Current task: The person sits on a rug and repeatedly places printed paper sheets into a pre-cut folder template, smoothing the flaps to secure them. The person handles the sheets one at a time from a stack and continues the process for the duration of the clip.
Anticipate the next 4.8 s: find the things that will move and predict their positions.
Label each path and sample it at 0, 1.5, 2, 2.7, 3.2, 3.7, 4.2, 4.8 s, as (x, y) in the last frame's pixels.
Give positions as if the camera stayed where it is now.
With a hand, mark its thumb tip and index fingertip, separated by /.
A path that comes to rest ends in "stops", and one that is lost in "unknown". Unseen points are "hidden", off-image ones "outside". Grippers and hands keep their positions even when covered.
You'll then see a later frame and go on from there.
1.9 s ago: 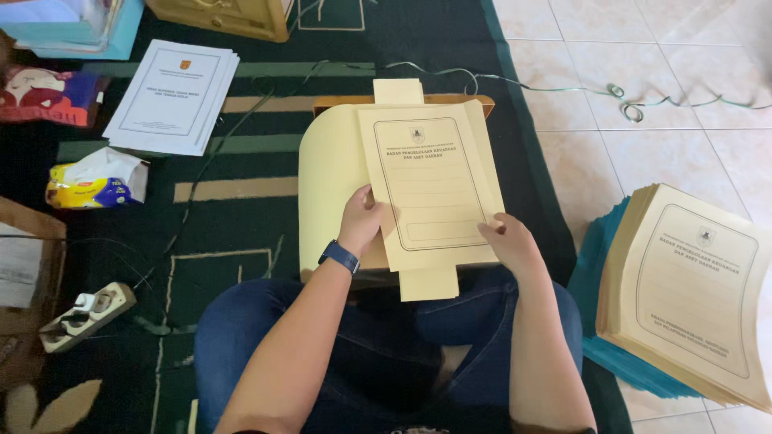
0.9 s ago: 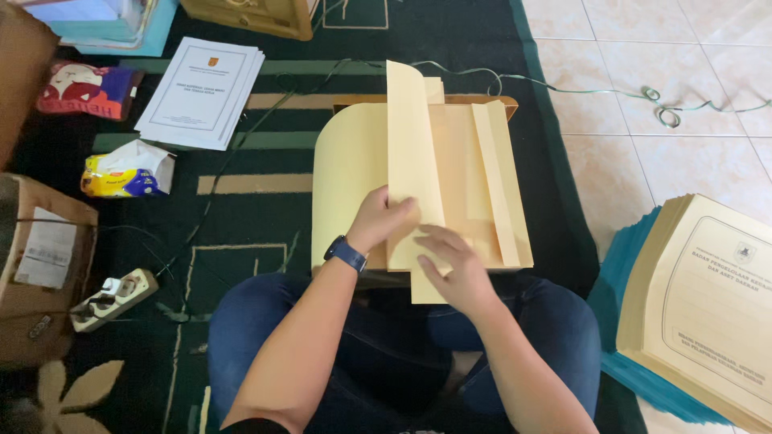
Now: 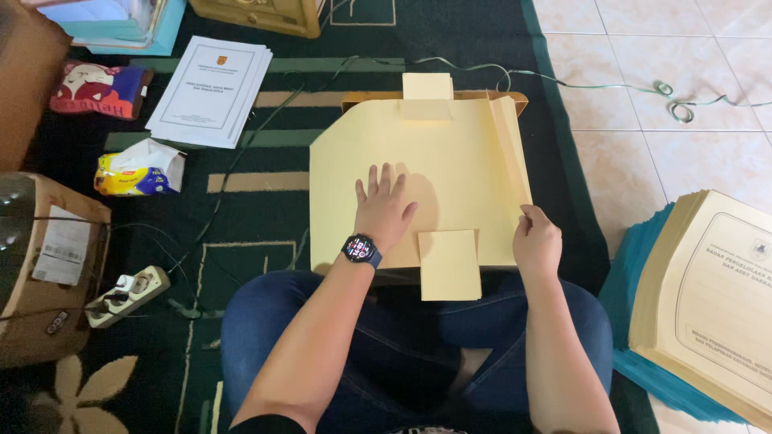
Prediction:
left hand: (414, 203)/(400, 178) (421, 210)/(406, 179) (432, 224)/(418, 184) (439, 273)/(431, 200) stops
right hand: (525, 221)/(521, 210) (528, 232)/(531, 206) (475, 153)/(496, 132) (464, 207)/(484, 177) (432, 195)/(458, 161) (402, 111)/(416, 88) (414, 101)/(430, 84) (481, 220)/(506, 193)

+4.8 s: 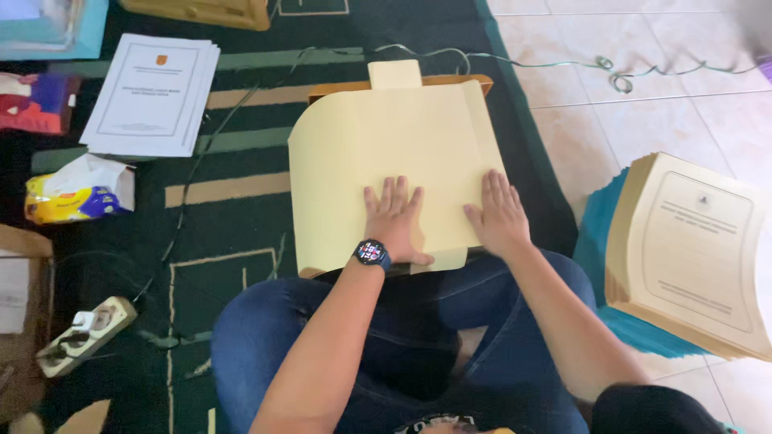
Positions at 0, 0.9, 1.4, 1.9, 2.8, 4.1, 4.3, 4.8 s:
cream printed paper folder: (398, 175) (417, 171) stops
cream printed paper folder: (697, 251) (697, 251) (697, 251) (697, 255) (717, 251) (431, 173) (428, 170) (424, 169)
left hand: (432, 263)/(420, 190) (411, 200)/(380, 173) (411, 201)/(380, 173) (410, 202)/(380, 174) (409, 201)/(383, 171) (406, 195)/(405, 190) (423, 195)/(423, 200) (406, 174)/(387, 170)
right hand: (467, 205)/(487, 176) (625, 266)/(659, 268) (624, 270)/(652, 270) (655, 313)/(659, 288) (714, 274)/(708, 266) (508, 206)/(509, 186) (499, 207)/(503, 186) (435, 231)/(427, 204)

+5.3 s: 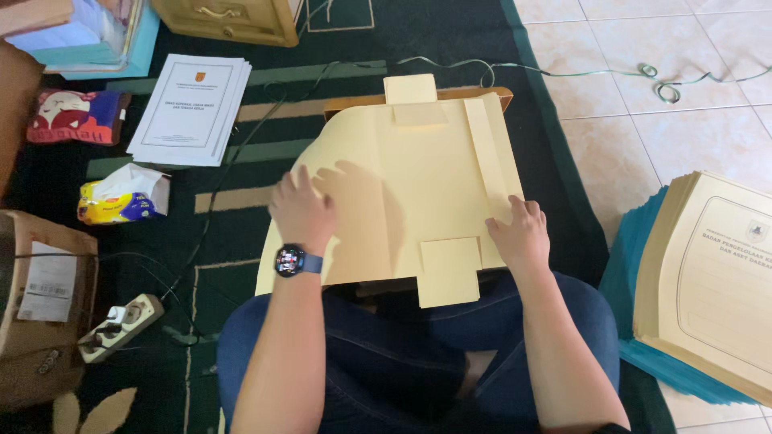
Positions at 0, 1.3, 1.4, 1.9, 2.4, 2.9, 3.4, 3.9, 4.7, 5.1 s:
cream printed paper folder: (404, 193) (416, 188) (419, 185) (413, 189) (407, 190) (408, 192) (418, 193) stops
left hand: (327, 201)/(300, 171) (403, 209)/(383, 183) (405, 210)/(382, 183) (405, 213)/(382, 185) (401, 211)/(380, 183) (402, 214)/(383, 186) (402, 217)/(382, 188) (403, 218)/(381, 186) stops
right hand: (492, 222)/(511, 198) (490, 219)/(507, 199) (478, 215)/(503, 195) (455, 129)/(472, 106) (460, 200)/(477, 166) (448, 281)/(464, 217) (418, 241)/(425, 201) (387, 137)/(401, 111) (455, 140)/(478, 113) (476, 228)/(502, 198)

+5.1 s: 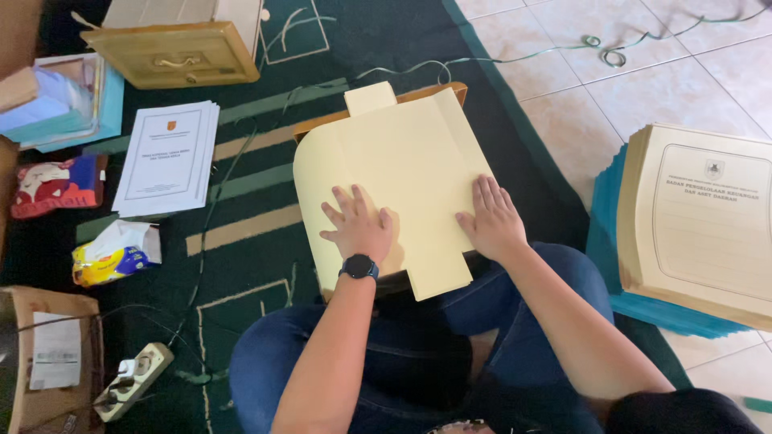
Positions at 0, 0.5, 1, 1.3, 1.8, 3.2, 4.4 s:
cream printed paper folder: (709, 217) (709, 217) (709, 217) (699, 220) (740, 172) (425, 177) (380, 182)
left hand: (383, 211)/(355, 188) (389, 211)/(358, 189) (442, 236)/(428, 210) (443, 233)/(427, 211) (439, 231)/(428, 218) (391, 207)/(384, 190) (274, 214)/(277, 226)
right hand: (456, 211)/(475, 180) (457, 223)/(475, 188) (638, 264)/(678, 247) (639, 266)/(667, 268) (720, 206)/(707, 188) (498, 204)/(500, 180) (505, 205)/(493, 178)

